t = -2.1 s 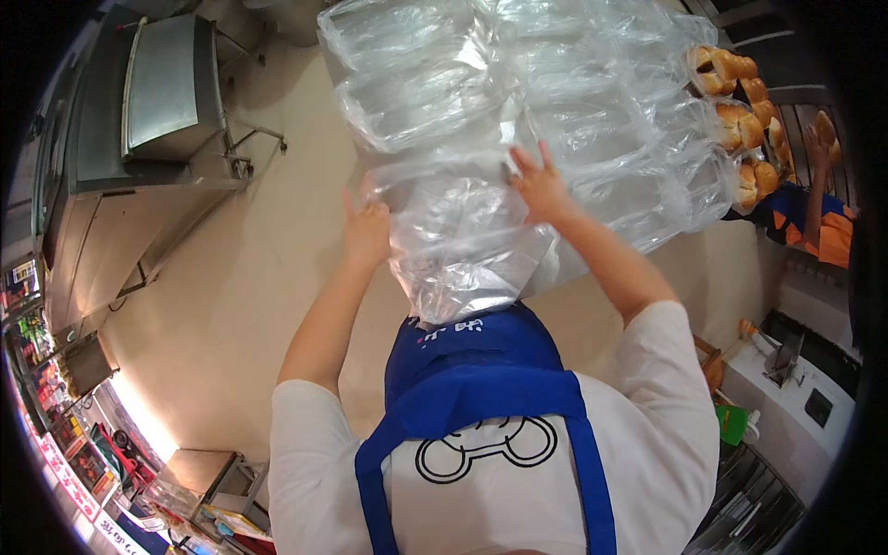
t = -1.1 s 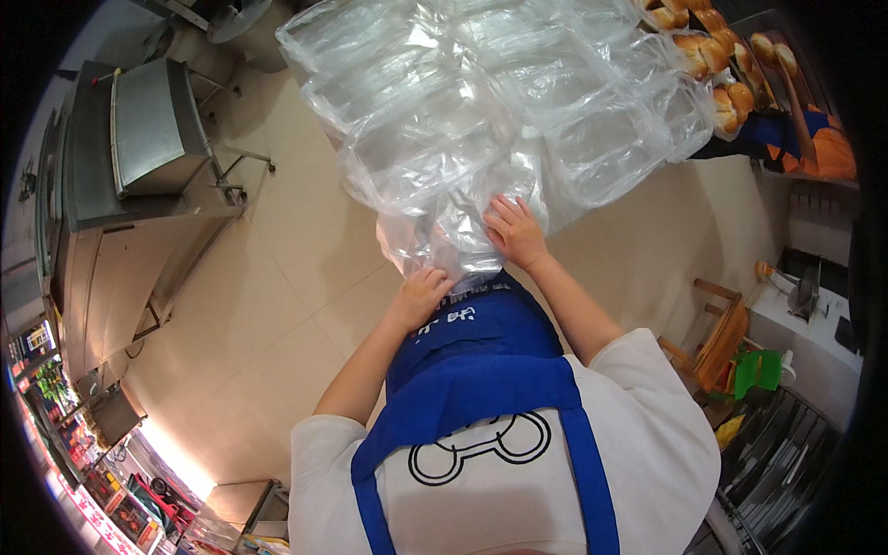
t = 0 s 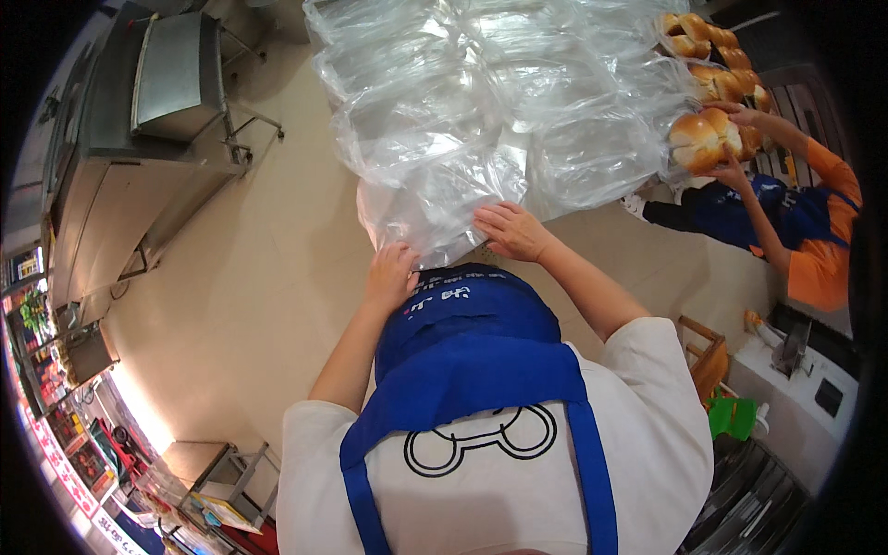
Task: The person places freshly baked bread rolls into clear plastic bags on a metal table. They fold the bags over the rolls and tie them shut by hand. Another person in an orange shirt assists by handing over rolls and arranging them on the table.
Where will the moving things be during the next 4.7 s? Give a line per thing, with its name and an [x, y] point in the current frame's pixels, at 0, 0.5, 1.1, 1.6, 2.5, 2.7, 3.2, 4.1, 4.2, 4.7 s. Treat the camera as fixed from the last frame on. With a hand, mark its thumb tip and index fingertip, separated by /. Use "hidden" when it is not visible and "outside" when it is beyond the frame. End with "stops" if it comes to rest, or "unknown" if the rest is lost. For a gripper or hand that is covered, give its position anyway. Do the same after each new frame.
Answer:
clear plastic bag: [437, 211] [441, 210] [466, 216] [587, 242] [439, 228] [458, 234] [483, 223] [432, 218] [426, 215] [432, 190]
left hand: [414, 275]/[415, 258] [424, 265]/[425, 246] [426, 261]/[420, 242] [549, 241]/[578, 242] [461, 258]/[458, 239] [416, 245]/[423, 241] [410, 223]/[407, 203] [330, 244]/[316, 227] [339, 242]/[318, 222] [394, 237]/[386, 200]
right hand: [490, 235]/[484, 225] [473, 248]/[489, 233] [559, 209]/[578, 221] [615, 172]/[585, 149] [445, 233]/[452, 244] [490, 237]/[506, 242] [551, 134]/[530, 114] [529, 131]/[536, 106] [513, 121]/[517, 93] [487, 206]/[476, 182]

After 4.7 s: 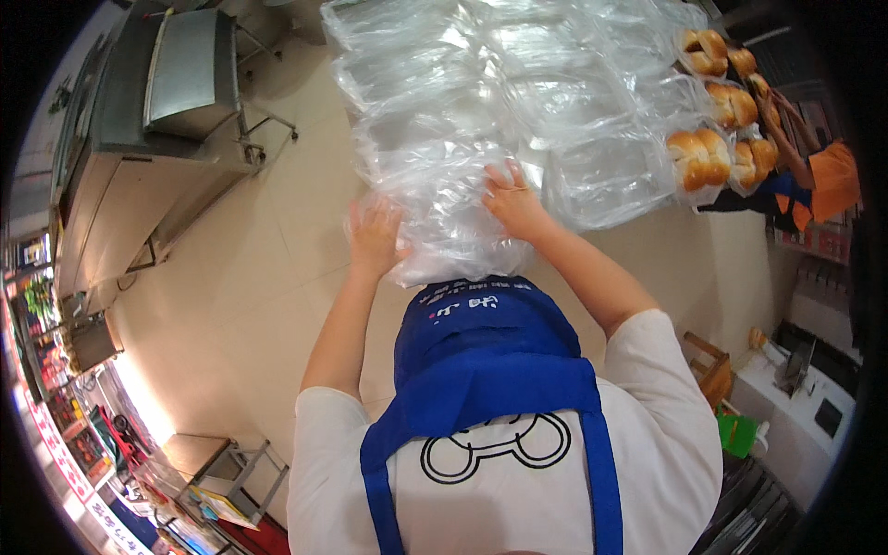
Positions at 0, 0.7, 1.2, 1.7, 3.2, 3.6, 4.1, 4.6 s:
clear plastic bag: [447, 205] [460, 188] [493, 212] [493, 212] hidden hidden hidden hidden
left hand: [407, 249]/[400, 212] [409, 210]/[402, 195] [418, 186]/[421, 176] [645, 310]/[648, 304] [748, 253]/[746, 245] [770, 258]/[769, 249] [788, 249]/[792, 240] [775, 254]/[780, 241]
right hand: [500, 222]/[491, 198] [502, 212]/[500, 205] [561, 325]/[569, 316] [585, 372]/[587, 368] [754, 275]/[750, 274] [783, 237]/[780, 234] [786, 227]/[784, 219] [774, 252]/[773, 251]

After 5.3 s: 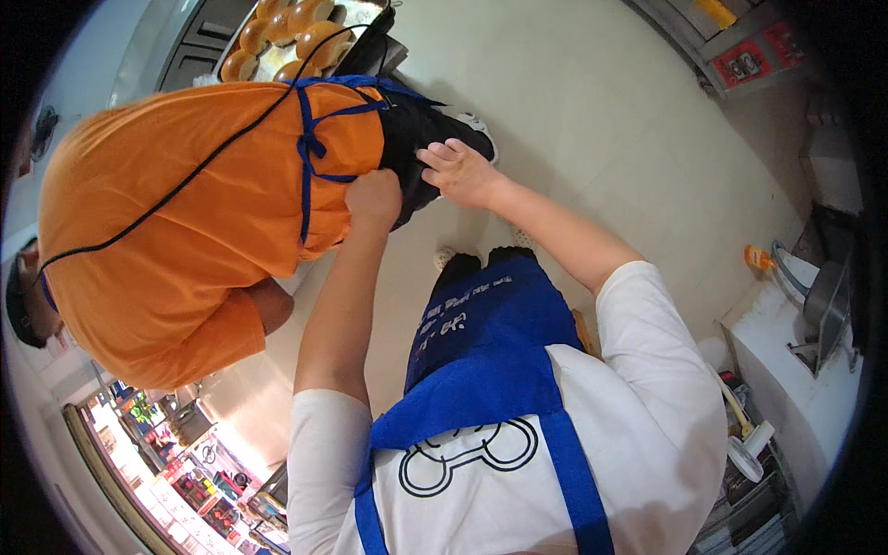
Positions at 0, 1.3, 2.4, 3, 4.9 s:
black waist pouch: [408, 164] [434, 140] [432, 137] [427, 167] [422, 169]
left hand: [401, 187]/[385, 188] [418, 189]/[420, 168] [421, 172]/[419, 155] [418, 205]/[403, 182] [413, 206]/[395, 195]
right hand: [436, 181]/[432, 176] [429, 140]/[454, 126] [436, 123]/[446, 123] [450, 154]/[447, 145] [452, 146]/[458, 145]

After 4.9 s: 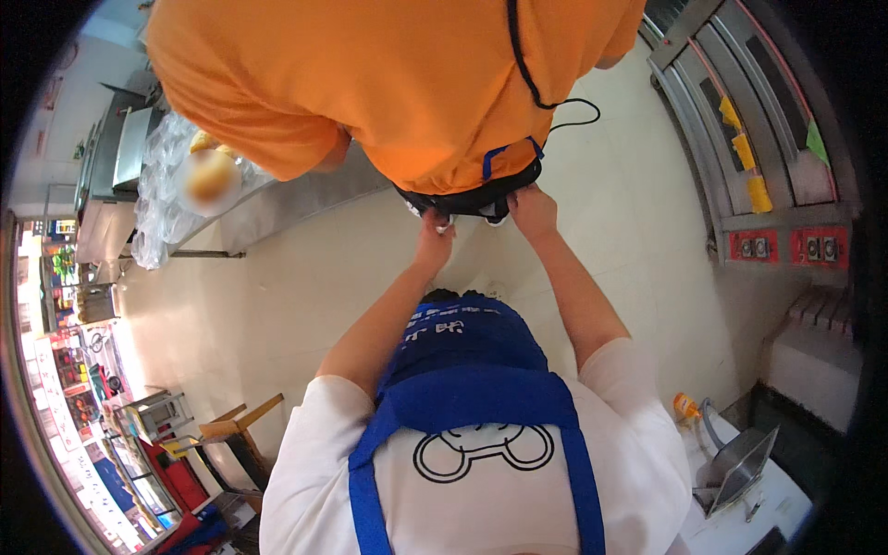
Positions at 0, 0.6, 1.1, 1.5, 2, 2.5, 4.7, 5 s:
black waist pouch: [472, 203] [481, 201] [474, 209] [456, 220] [414, 221] [412, 219] [426, 234] [435, 233]
black head-strap camera with cable: hidden hidden hidden [94, 76] [94, 76] [94, 76] [842, 377] [644, 317]
left hand: [449, 228]/[437, 210] [433, 223]/[427, 221] [413, 237]/[418, 224] [424, 248]/[427, 236] [399, 269]/[389, 255] [410, 243]/[401, 242] [484, 242]/[467, 231] [463, 253]/[457, 230]
right hand: [511, 200]/[515, 201] [425, 202]/[426, 211] [431, 223]/[438, 229] [479, 239]/[483, 241] [447, 192]/[459, 192] [448, 199]/[456, 196] unknown

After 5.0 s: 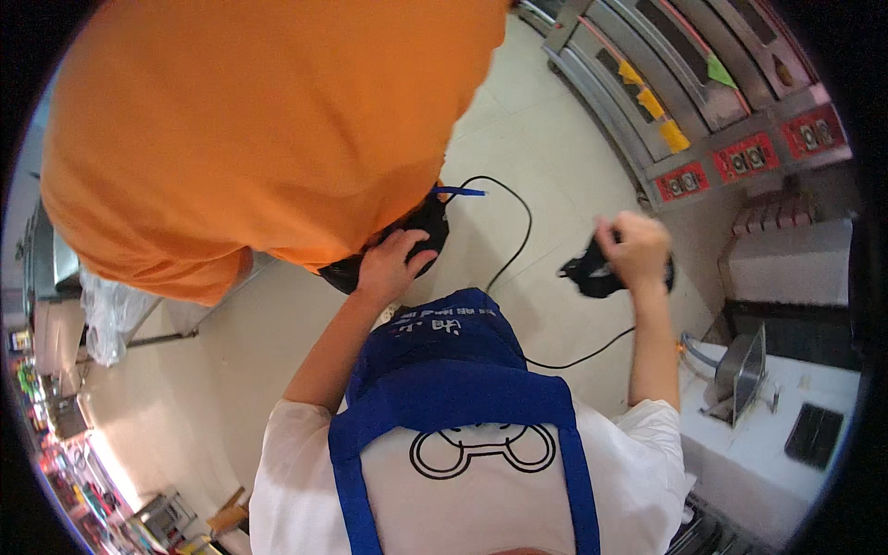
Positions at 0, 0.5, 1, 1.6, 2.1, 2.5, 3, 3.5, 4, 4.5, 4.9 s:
black waist pouch: [402, 243] [353, 295] [353, 322] [343, 344] [348, 346] [356, 349] [358, 377] [357, 472] [363, 544] [284, 554] [210, 540]
black head-strap camera with cable: [610, 266] [468, 275] [437, 315] [420, 262] [424, 270] [425, 268] [419, 278] [431, 361] [374, 459] [306, 506] [238, 505]
left hand: [434, 254]/[422, 236] [396, 325]/[375, 292] [391, 328]/[390, 308] [390, 304]/[384, 294] [389, 293]/[388, 292] [399, 295]/[398, 295] [396, 324]/[392, 322] [390, 451]/[379, 438] [352, 533]/[346, 528] outside/[279, 554] [213, 545]/[212, 542]
right hand: [598, 222]/[617, 236] [418, 294]/[428, 284] [359, 198]/[360, 203] [246, 207]/[249, 217] [253, 190]/[255, 199] [257, 177]/[259, 188] [279, 144]/[278, 155] [405, 199]/[413, 211] [327, 414]/[330, 407] [256, 508]/[255, 502] [197, 514]/[211, 520]

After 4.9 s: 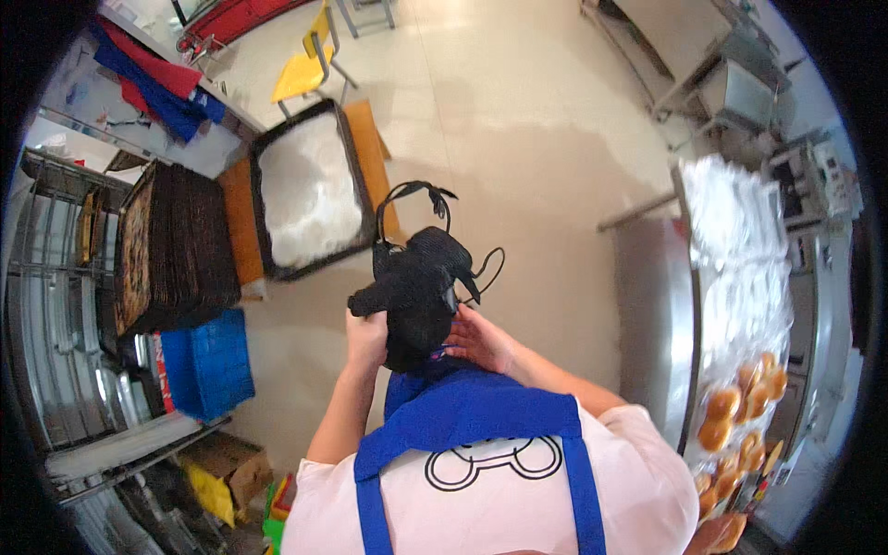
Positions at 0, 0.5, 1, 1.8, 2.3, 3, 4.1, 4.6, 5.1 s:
black waist pouch: [395, 284] [423, 34] outside outside outside outside stops
black head-strap camera with cable: [420, 291] [450, 68] outside outside outside outside outside outside outside
left hand: [385, 294]/[387, 281] [422, 64]/[424, 62] outside outside outside outside outside outside outside
right hand: [463, 304]/[442, 320] [479, 70]/[466, 77] outside outside outside outside outside outside outside

